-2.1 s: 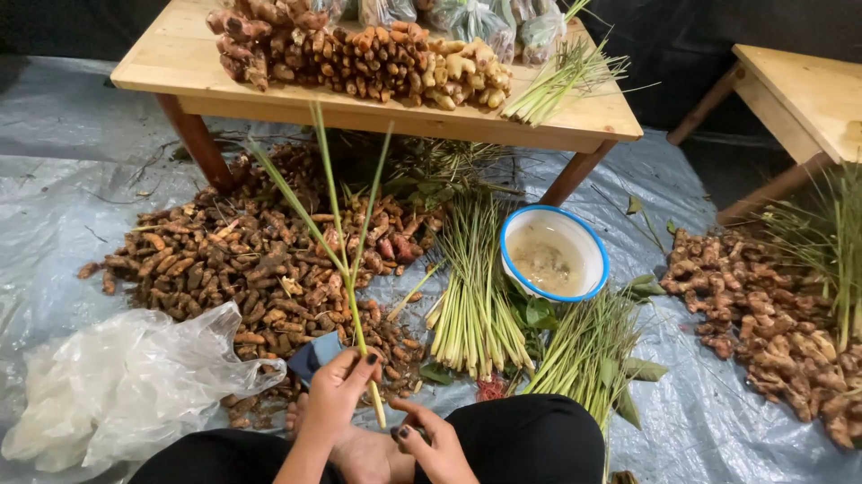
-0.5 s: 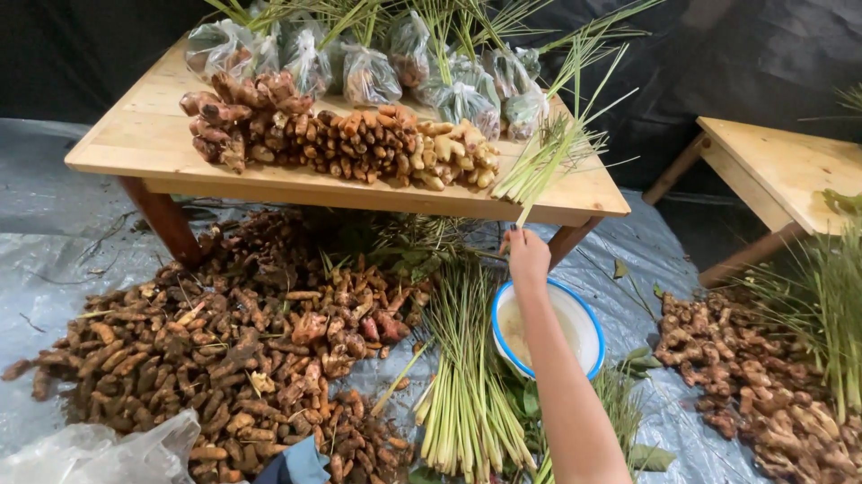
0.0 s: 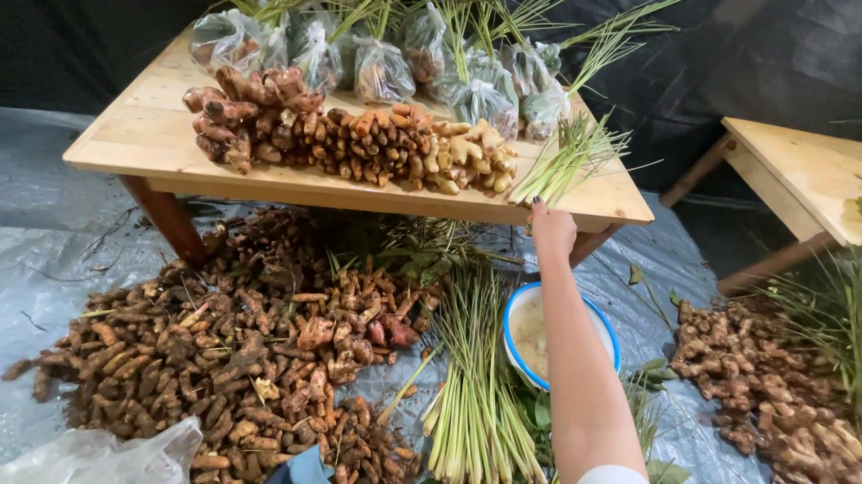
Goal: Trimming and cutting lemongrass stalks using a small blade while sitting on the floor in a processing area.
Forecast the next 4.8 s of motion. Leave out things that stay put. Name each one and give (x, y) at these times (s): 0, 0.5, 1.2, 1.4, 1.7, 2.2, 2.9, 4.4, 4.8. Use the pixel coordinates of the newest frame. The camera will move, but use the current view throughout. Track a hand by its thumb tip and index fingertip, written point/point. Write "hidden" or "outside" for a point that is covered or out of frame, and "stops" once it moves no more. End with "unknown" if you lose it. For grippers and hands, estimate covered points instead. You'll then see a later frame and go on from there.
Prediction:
lemongrass stalk: hidden hidden hidden hidden hidden hidden (449, 353) (472, 406) (484, 412)
small grey-green cloth: (489, 338) (451, 432) outside outside (527, 436) (515, 433) (485, 434) (451, 453) (459, 462)
right hand: (535, 203)/(528, 221) (444, 407)/(443, 400) outside outside (535, 436)/(538, 430) (526, 428)/(523, 427) (489, 428)/(504, 416) (486, 442)/(464, 434) (460, 463)/(456, 450)

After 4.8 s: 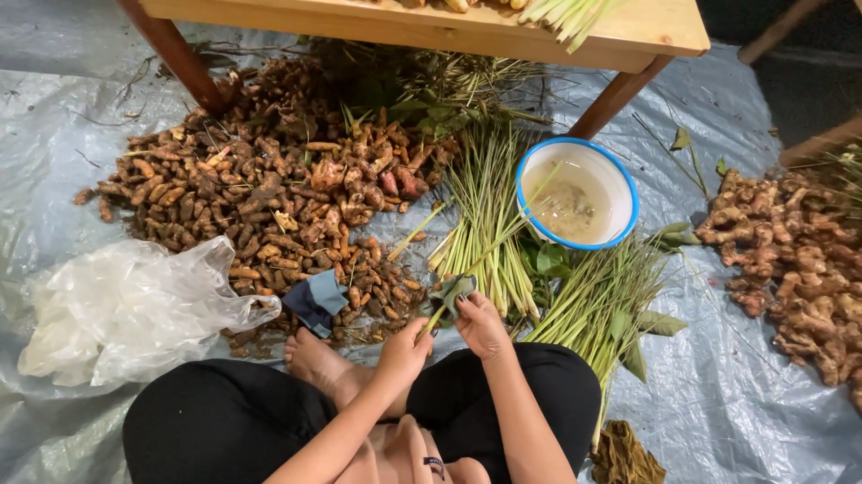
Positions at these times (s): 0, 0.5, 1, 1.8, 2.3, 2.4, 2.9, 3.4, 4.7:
lemongrass stalk: (482, 255) (470, 258) (462, 255) (477, 278) (472, 290) (463, 301) (438, 322) (374, 286) (439, 237)
small grey-green cloth: (454, 292) (456, 290) (455, 290) (476, 284) (477, 287) (483, 287) (502, 283) (536, 279) (417, 306)
left hand: (430, 337)/(436, 327) (419, 318)/(431, 316) (427, 315)/(432, 311) (419, 342)/(423, 338) (391, 362)/(399, 358) (383, 367)/(391, 364) (340, 386)/(346, 387) (301, 364)/(312, 361) (414, 334)/(415, 337)
right hand: (455, 292)/(452, 282) (472, 285)/(469, 284) (474, 284)/(473, 288) (477, 277)/(472, 279) (485, 277)/(476, 277) (491, 276)/(485, 274) (511, 272)/(507, 267) (548, 280)/(545, 270) (419, 304)/(419, 298)

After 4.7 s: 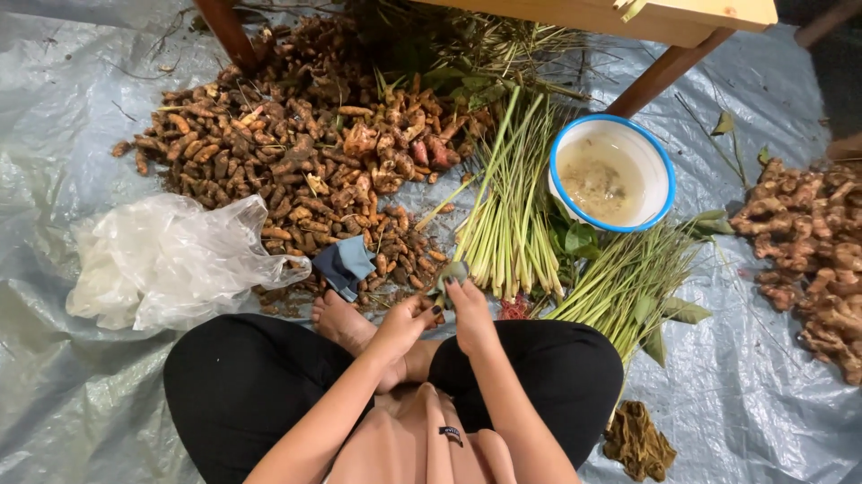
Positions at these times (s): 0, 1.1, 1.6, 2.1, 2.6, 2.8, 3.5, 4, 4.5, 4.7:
lemongrass stalk: (475, 211) (391, 154) (419, 154) (409, 159) (500, 193) (504, 207) (477, 276) (456, 291) (398, 297) (385, 249)
small grey-green cloth: (448, 280) (427, 298) (432, 298) (456, 283) (437, 283) (440, 291) (487, 267) (505, 253) (553, 242) (553, 251)
left hand: (444, 307)/(444, 310) (409, 243)/(418, 243) (424, 278)/(433, 264) (414, 273)/(425, 263) (424, 301)/(427, 285) (426, 309)/(425, 295) (409, 349)/(402, 350) (371, 367)/(367, 371) (305, 375)/(315, 381) (301, 356)/(313, 363)
right hand: (451, 278)/(450, 272) (425, 308)/(417, 293) (432, 299)/(414, 301) (459, 294)/(460, 273) (448, 289)/(439, 275) (442, 287)/(436, 273) (495, 259)/(484, 256) (520, 239)/(511, 235) (577, 231)/(569, 226) (576, 246)/(564, 235)

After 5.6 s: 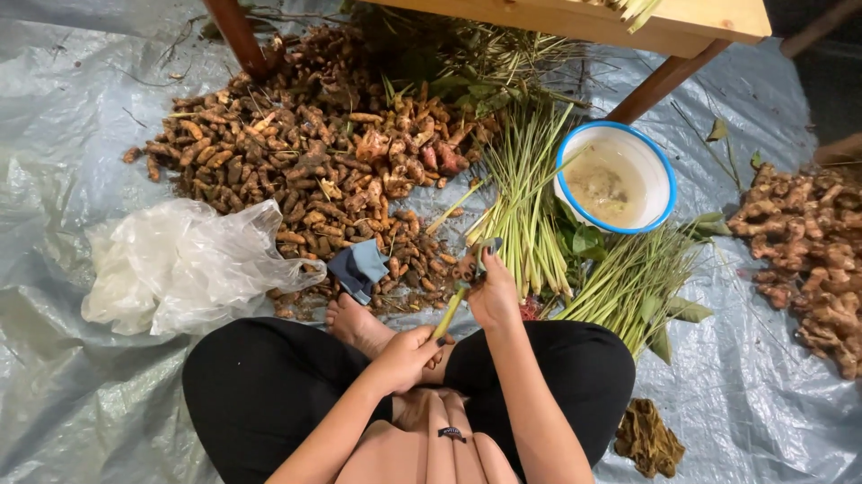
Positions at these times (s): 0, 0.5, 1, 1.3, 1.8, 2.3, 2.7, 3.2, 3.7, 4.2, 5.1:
lemongrass stalk: (493, 234) (483, 200) (424, 194) (394, 181) (426, 175) (426, 174) (504, 202) (506, 236) (501, 273) (477, 297) (452, 251)
small grey-green cloth: (482, 258) (447, 307) (430, 320) (428, 336) (443, 328) (459, 306) (466, 284) (473, 295) (500, 276) (532, 257) (543, 263)
left hand: (438, 343)/(450, 343) (429, 338)/(429, 322) (428, 276)/(439, 280) (412, 256)/(425, 253) (441, 295)/(452, 291) (429, 298)/(432, 305) (442, 320)/(448, 311) (442, 340)/(444, 333) (424, 353)/(422, 375) (387, 369)/(381, 391) (369, 351)/(371, 373)
right hand: (487, 250)/(478, 251) (456, 299)/(450, 288) (431, 321)/(422, 312) (431, 333)/(419, 331) (446, 320)/(436, 331) (477, 304)/(462, 286) (487, 282)/(463, 271) (470, 299)/(462, 297) (498, 273)/(491, 269) (532, 251)/(530, 246) (557, 259)/(550, 248)

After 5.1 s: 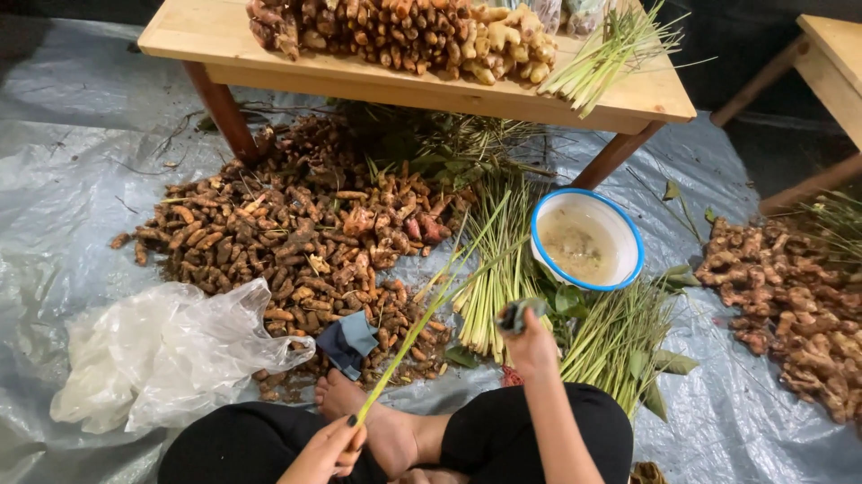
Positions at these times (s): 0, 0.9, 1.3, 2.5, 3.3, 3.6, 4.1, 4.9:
lemongrass stalk: (431, 309) (493, 288) (470, 292) (357, 267) (390, 269) (416, 243) (497, 303) (495, 337)
small grey-green cloth: (519, 315) (457, 334) (446, 343) (421, 389) (429, 390) (436, 383) (456, 364) (495, 340)
left hand: (352, 420)/(355, 443) (423, 369)/(429, 372) (416, 364)/(418, 376) (386, 337)/(396, 323) (416, 365)/(425, 342) (413, 363)/(423, 345) (430, 394)/(431, 387) (419, 413)/(424, 419)
right hand: (530, 310)/(523, 300) (455, 336)/(443, 331) (443, 347)/(428, 343) (423, 399)/(417, 405) (420, 406)/(413, 393) (434, 397)/(423, 385) (471, 366)/(447, 355) (499, 336)/(488, 340)

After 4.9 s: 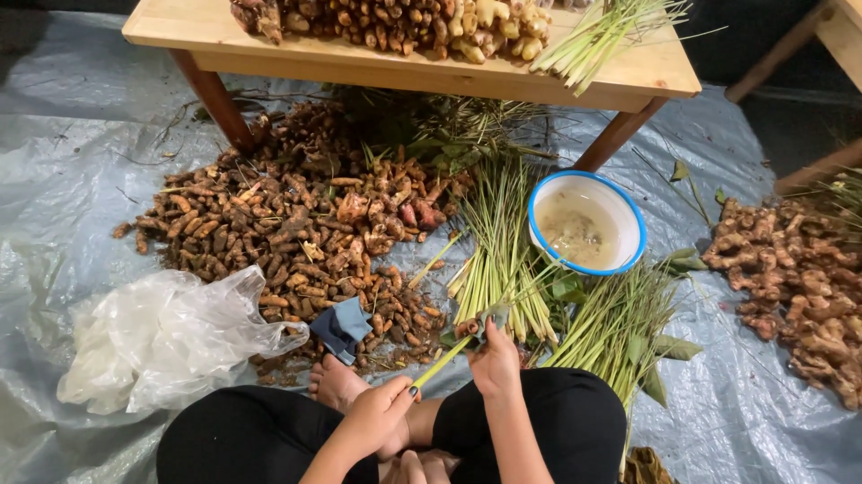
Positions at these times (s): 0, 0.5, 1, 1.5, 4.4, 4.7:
lemongrass stalk: (488, 320) (466, 342) (407, 285) (430, 231) hidden hidden
small grey-green cloth: (488, 323) (505, 313) (585, 308) (431, 387) (567, 203) (530, 305)
left hand: (409, 395)/(414, 401) (363, 398)/(369, 395) (318, 386)/(330, 390) (425, 335)/(430, 332) (382, 405)/(386, 383) (395, 380)/(399, 363)
right hand: (492, 319)/(481, 323) (512, 303)/(503, 308) (595, 301)/(592, 292) (426, 365)/(425, 342) (582, 179)/(574, 179) (542, 289)/(528, 289)

